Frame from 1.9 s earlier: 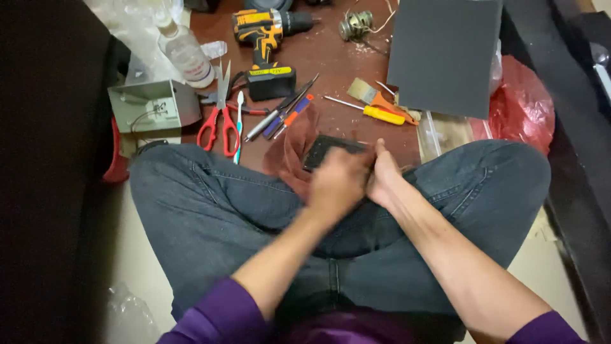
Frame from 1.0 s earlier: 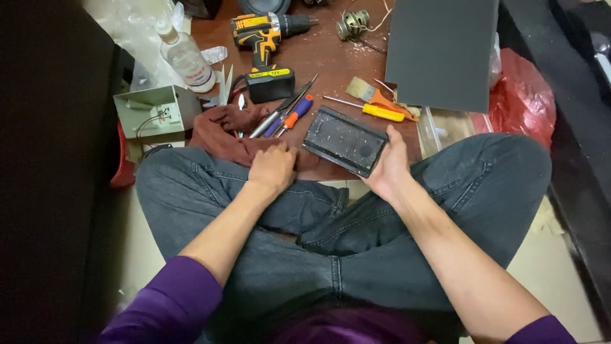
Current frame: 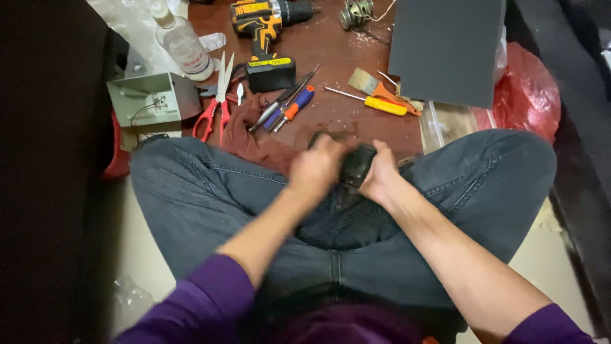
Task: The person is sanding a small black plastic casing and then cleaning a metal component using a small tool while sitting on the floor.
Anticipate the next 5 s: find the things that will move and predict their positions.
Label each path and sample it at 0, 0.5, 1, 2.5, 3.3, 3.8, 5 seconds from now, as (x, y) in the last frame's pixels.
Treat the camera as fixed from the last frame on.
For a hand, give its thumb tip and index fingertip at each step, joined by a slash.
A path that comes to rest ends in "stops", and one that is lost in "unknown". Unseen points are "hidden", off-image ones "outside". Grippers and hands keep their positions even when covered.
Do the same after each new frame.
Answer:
black plastic casing: (346, 162) (361, 145) (355, 149) (340, 164) stops
maroon cloth: (258, 141) (228, 124) (246, 108) stops
small sandpaper piece: hidden (266, 149) hidden (350, 176) (335, 163) hidden (339, 163)
left hand: (337, 157)/(341, 152) (175, 86)/(172, 77) (283, 165)/(276, 161) (331, 184)/(346, 173) (334, 186)/(340, 165) (328, 190)/(330, 159) (335, 189)/(342, 167)
right hand: (375, 137)/(358, 145) (410, 123)/(375, 132) (401, 122)/(370, 137) (380, 146)/(361, 158) (382, 144)/(366, 160) (382, 143)/(365, 160) (378, 143)/(361, 163)

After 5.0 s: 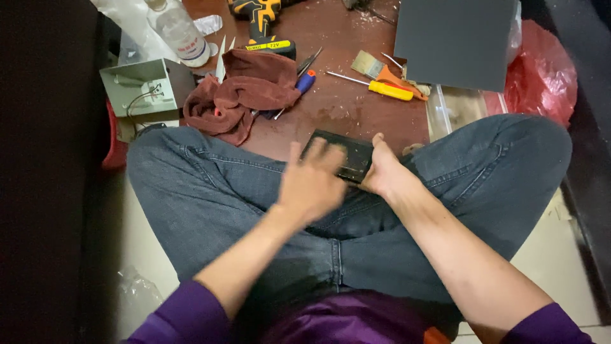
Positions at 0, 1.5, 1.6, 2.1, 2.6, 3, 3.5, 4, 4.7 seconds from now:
small sandpaper piece: (339, 152) (344, 167) (327, 160) (327, 155) (326, 151) (332, 152) (340, 154) (346, 157) hidden
left hand: (335, 178)/(342, 156) (351, 202)/(349, 171) (333, 182)/(326, 159) (332, 178)/(329, 161) (331, 175)/(325, 165) (346, 196)/(342, 160) (339, 183)/(335, 148) (345, 182)/(339, 149) (346, 184)/(347, 150)
right hand: (379, 130)/(362, 151) (367, 118)/(364, 147) (366, 119)/(364, 147) (364, 119)/(363, 146) (371, 121)/(365, 143) (370, 126)/(366, 147) (361, 121)/(362, 147) (370, 133)/(356, 147) (369, 125)/(361, 141)

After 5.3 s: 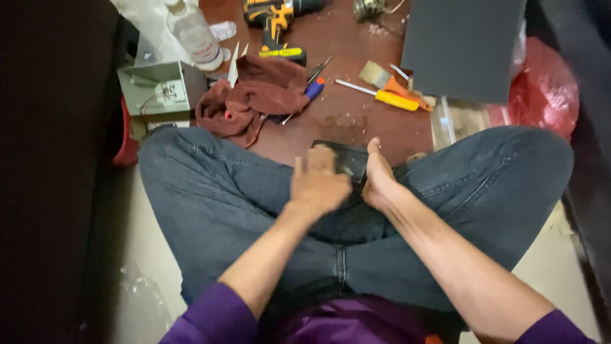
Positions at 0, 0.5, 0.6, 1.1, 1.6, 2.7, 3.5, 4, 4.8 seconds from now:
small sandpaper piece: hidden (346, 176) (346, 178) (337, 165) (328, 152) (326, 166) (321, 153) (320, 151) (335, 150)
left hand: (338, 177)/(327, 153) (354, 199)/(338, 168) (345, 191)/(337, 169) (309, 150)/(310, 153) (323, 166)/(323, 165) (350, 190)/(326, 172) (344, 170)/(320, 156) (342, 163)/(318, 153) (347, 180)/(336, 147)
right hand: (372, 127)/(369, 150) (374, 123)/(371, 149) (381, 139)/(354, 151) (387, 140)/(362, 150) (351, 131)/(372, 140) (347, 134)/(366, 138) (349, 136)/(365, 141) (351, 135)/(368, 140) (371, 126)/(373, 132)

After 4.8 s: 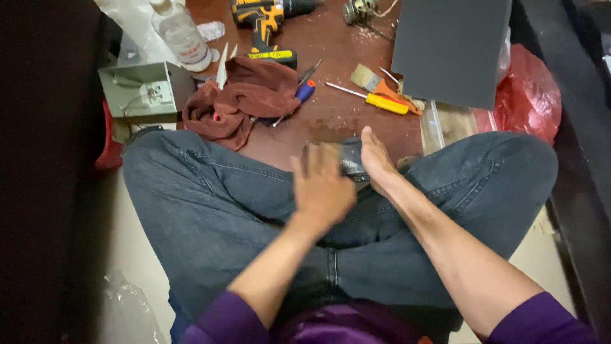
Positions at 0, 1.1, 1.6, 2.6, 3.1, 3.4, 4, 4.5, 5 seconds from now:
black plastic casing: (342, 160) (337, 161) (335, 166) (332, 164) (334, 163) (335, 163) (331, 160) (327, 158) (331, 162)
small sandpaper piece: (331, 151) (334, 155) (348, 153) (333, 156) (340, 155) (344, 153) (362, 154) (353, 154) (334, 152)
left hand: (343, 181)/(332, 148) (327, 155)/(326, 150) (344, 153)/(336, 147) (335, 154)/(333, 141) (336, 155)/(335, 140) (340, 152)/(337, 140) (365, 183)/(361, 156) (364, 185)/(355, 157) (360, 177)/(341, 152)
right hand: (367, 126)/(368, 132) (357, 119)/(355, 129) (359, 126)/(345, 134) (346, 117)/(346, 135) (353, 119)/(342, 139) (358, 123)/(343, 141) (373, 140)/(351, 140) (367, 143)/(348, 142) (365, 142)/(345, 142)

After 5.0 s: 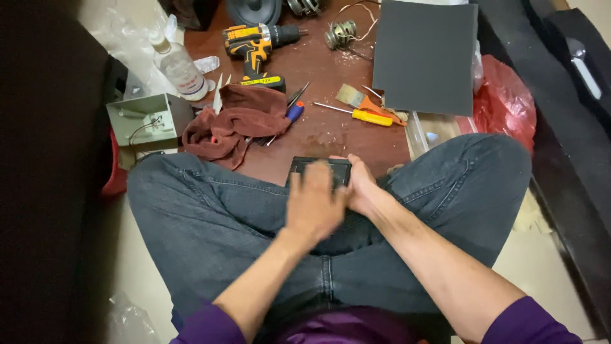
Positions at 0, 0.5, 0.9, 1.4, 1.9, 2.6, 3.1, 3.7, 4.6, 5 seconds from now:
black plastic casing: (321, 175) (321, 177) (320, 179) (323, 180) (320, 181) (317, 177) (321, 181) (317, 181) (329, 155) (334, 156)
small sandpaper piece: (319, 164) (301, 163) hidden hidden hidden hidden hidden hidden hidden (277, 163)
left hand: (344, 186)/(326, 164) (322, 181)/(319, 170) (326, 183)/(304, 165) (325, 171)/(303, 160) (307, 166)/(302, 160) (336, 200)/(330, 179) (329, 194)/(308, 177) (320, 207)/(323, 179) (291, 167)/(295, 162) (258, 122)/(248, 99)
right hand: (351, 154)/(332, 155) (352, 153)/(331, 154) (350, 154)/(330, 156) (352, 157)/(333, 158) (345, 154)/(326, 157) (353, 154)/(342, 164) (349, 155)/(351, 173) (346, 151)/(345, 169) (363, 145)/(342, 146) (375, 148)/(350, 155)

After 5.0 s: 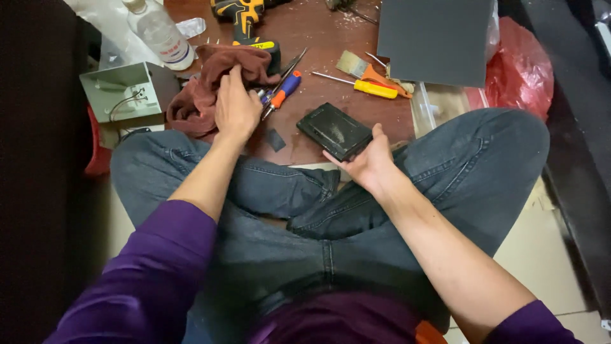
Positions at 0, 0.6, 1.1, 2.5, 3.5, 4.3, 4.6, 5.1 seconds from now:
black plastic casing: (334, 132) (316, 125) (320, 127) (327, 125) (325, 126) (341, 117) (340, 119) (340, 124)
orange-handled paintbrush: (368, 73) (368, 73) (367, 74) (315, 144) (286, 129) (298, 122) (308, 126) (322, 130)
left hand: (251, 94)/(239, 68) (257, 120)/(243, 106) (244, 110)/(245, 106) (302, 154)/(307, 149) (273, 143)/(278, 136) (284, 132)/(284, 126) (297, 131)/(296, 125) (317, 139)/(326, 134)
right hand: (380, 122)/(352, 129) (341, 125)/(359, 122) (371, 88)/(376, 69) (338, 160)/(349, 102) (317, 147)/(342, 116) (348, 113)/(364, 119) (351, 114)/(363, 120) (356, 118)/(364, 124)

